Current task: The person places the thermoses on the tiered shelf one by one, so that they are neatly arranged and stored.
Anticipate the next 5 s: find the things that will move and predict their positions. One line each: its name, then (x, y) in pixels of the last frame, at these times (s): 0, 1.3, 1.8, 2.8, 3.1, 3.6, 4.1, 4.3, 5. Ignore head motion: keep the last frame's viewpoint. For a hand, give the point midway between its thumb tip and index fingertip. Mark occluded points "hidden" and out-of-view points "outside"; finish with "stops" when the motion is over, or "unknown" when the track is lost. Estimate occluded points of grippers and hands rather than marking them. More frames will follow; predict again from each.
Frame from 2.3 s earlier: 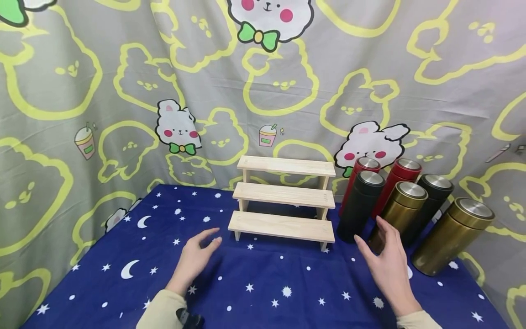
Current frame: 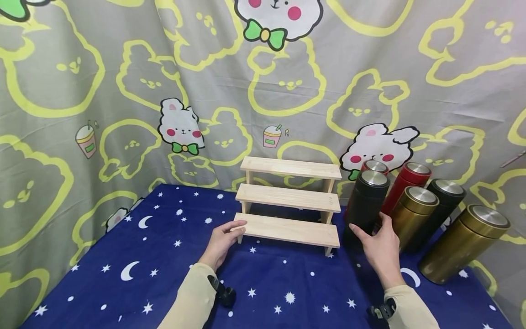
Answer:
black thermos: (364, 208) (346, 176) (327, 168) (308, 149) (297, 143) (285, 137) (277, 128) (276, 126) (273, 129)
right hand: (369, 219) (346, 185) (327, 175) (306, 157) (297, 152) (284, 147) (278, 137) stops

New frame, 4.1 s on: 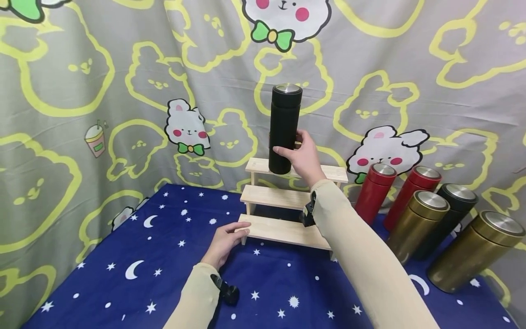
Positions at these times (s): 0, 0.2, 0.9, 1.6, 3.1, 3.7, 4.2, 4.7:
right hand: (283, 139) (282, 136) (279, 138) (287, 138) (319, 177) (343, 192) (368, 209) (410, 234)

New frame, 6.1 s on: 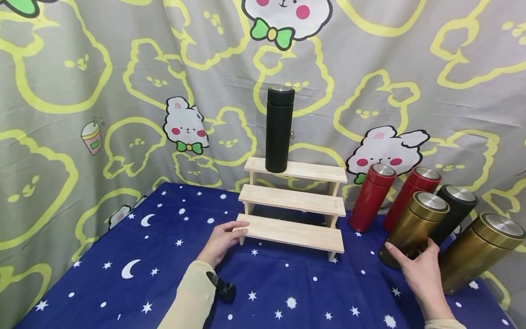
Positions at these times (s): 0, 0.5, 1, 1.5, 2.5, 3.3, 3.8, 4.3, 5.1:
gold thermos: (415, 229) (414, 228) (410, 228) (413, 223) (403, 209) (385, 189) (376, 178) (376, 174) (368, 164)
right hand: (413, 241) (412, 241) (410, 239) (408, 236) (400, 226) (383, 204) (370, 191) (369, 187) (360, 178)

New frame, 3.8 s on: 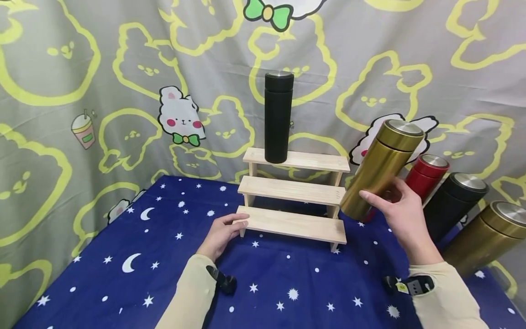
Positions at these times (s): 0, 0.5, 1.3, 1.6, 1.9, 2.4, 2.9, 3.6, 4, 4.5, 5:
gold thermos: (381, 171) (378, 167) (369, 156) (363, 155) (362, 147) (352, 135) (346, 128) (343, 120) stops
right hand: (374, 183) (373, 178) (363, 169) (361, 166) (358, 159) (347, 149) (343, 140) (339, 132) (340, 132) stops

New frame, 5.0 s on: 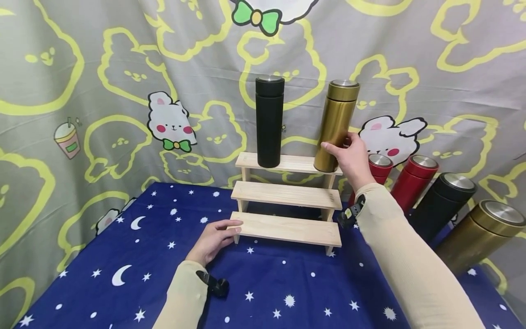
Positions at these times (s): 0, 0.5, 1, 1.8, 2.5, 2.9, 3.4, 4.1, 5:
right hand: (335, 137) (344, 140) (354, 156) (380, 201) (419, 233) (457, 251) unknown

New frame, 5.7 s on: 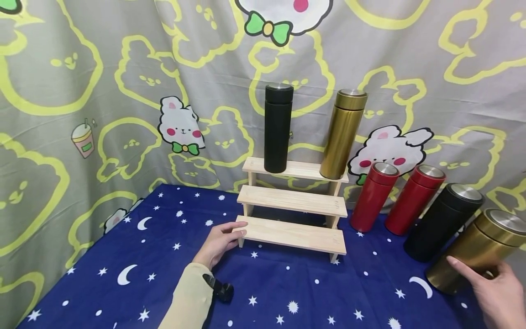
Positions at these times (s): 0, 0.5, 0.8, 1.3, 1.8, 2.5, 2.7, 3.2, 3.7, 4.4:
gold thermos: (476, 251) (473, 250) (468, 246) (452, 242) (441, 234) (418, 227) (416, 225) (409, 220) (404, 213) (387, 202)
right hand: (465, 263) (462, 259) (455, 255) (441, 248) (427, 240) (412, 232) (408, 229) (405, 223) (399, 217) (383, 206)

